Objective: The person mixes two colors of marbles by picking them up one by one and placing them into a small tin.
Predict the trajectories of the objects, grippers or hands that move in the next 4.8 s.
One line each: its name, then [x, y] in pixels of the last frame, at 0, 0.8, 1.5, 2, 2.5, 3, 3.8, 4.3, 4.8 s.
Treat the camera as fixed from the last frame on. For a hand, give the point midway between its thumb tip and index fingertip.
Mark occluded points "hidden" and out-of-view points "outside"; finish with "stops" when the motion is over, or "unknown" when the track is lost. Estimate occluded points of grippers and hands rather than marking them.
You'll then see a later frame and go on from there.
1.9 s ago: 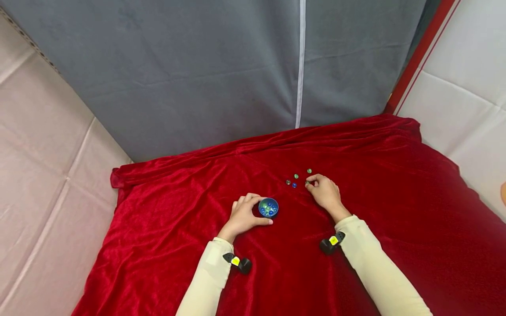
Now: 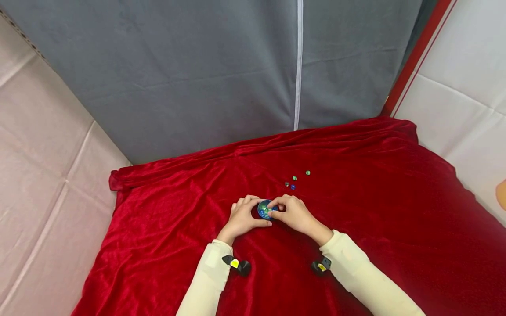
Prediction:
right hand: [268, 212] [269, 207] [289, 177] [296, 173] [303, 172] stops

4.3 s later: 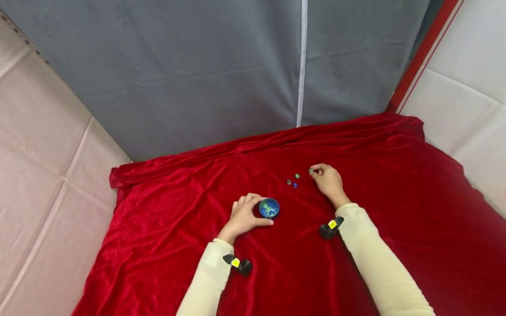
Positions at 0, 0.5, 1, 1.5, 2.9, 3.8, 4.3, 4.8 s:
green glass marble: [311, 171] [309, 170] [288, 182] [276, 195] hidden hidden hidden hidden
right hand: [312, 171] [309, 171] [288, 183] [276, 197] [280, 190] [295, 185] stops

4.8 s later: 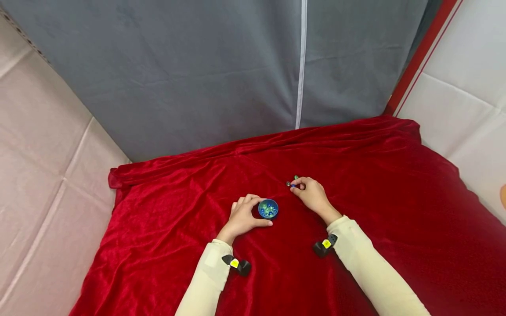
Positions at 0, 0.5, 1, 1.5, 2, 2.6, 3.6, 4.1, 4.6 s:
blue glass marble: [293, 185] [281, 190] [268, 206] [267, 211] hidden hidden hidden hidden hidden
right hand: [292, 188] [280, 193] [268, 209] [265, 214] [269, 202] [279, 189] [288, 184] stops

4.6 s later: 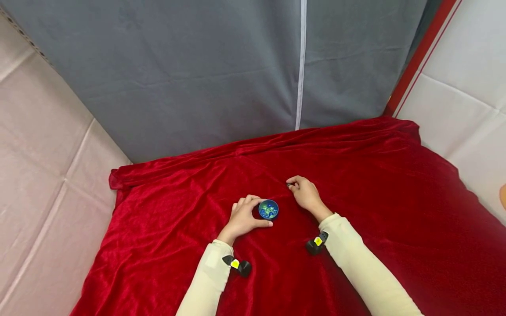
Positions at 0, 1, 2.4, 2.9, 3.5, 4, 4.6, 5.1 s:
dark glass marble: [289, 184] [279, 191] hidden hidden hidden hidden hidden hidden
right hand: [289, 185] [279, 191] [267, 206] [271, 196] [284, 184] [293, 179] [298, 176] [297, 177]

